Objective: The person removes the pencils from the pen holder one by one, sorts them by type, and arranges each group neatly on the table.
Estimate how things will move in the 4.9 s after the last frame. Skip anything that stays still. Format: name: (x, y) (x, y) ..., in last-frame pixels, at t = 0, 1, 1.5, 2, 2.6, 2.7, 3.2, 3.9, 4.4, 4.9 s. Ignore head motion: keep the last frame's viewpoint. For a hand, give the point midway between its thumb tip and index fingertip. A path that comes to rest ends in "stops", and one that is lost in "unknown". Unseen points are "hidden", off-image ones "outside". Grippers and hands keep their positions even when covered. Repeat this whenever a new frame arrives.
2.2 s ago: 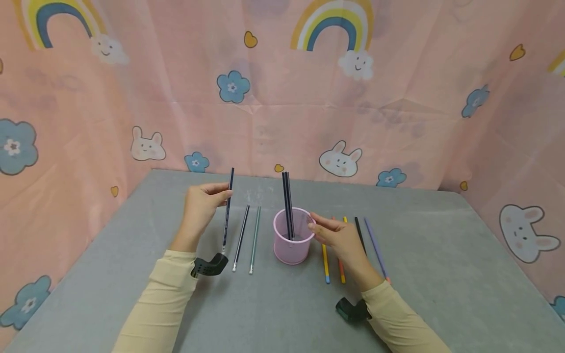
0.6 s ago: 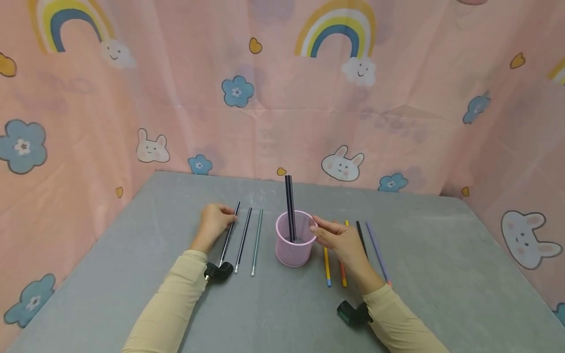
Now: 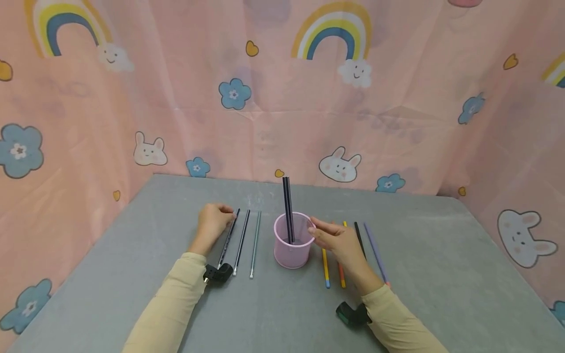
dark striped pencil with white eraser: (287, 211) (287, 211) (287, 211) (287, 211) (281, 205) (281, 204) (274, 195) (260, 185) (245, 184) (239, 203)
left hand: (244, 213) (288, 206) (298, 202) (297, 201) (291, 194) (291, 192) (281, 185) (262, 172) (248, 170) (247, 184)

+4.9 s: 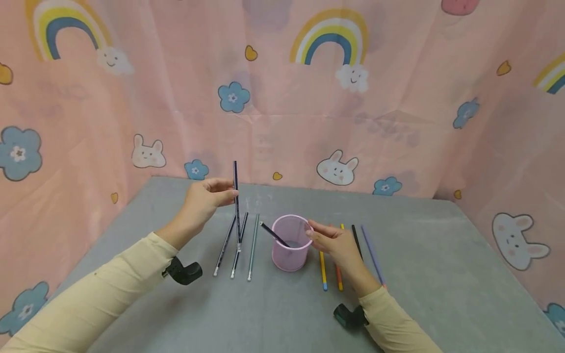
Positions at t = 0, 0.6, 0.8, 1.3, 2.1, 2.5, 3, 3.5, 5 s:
dark striped pencil with white eraser: (237, 206) (223, 218) (221, 221) (215, 226) (213, 238) stops
left hand: (246, 187) (238, 198) (235, 201) (230, 208) (229, 221) (229, 224) (231, 215) (256, 215) (288, 235)

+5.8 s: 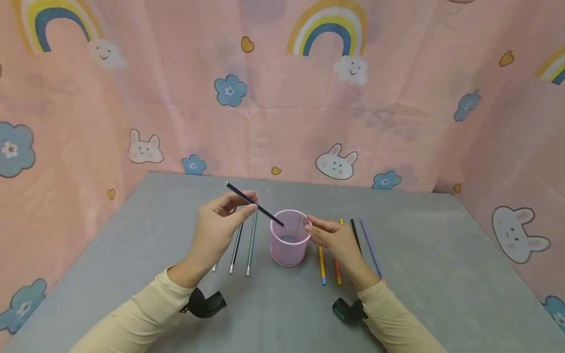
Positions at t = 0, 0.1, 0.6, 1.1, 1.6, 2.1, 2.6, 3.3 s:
dark striped pencil with white eraser: (257, 206) (251, 201) (236, 199) (233, 210) (224, 217) (210, 213) (204, 221) (199, 232)
left hand: (264, 204) (259, 198) (242, 189) (242, 196) (235, 198) (224, 194) (220, 203) (215, 216)

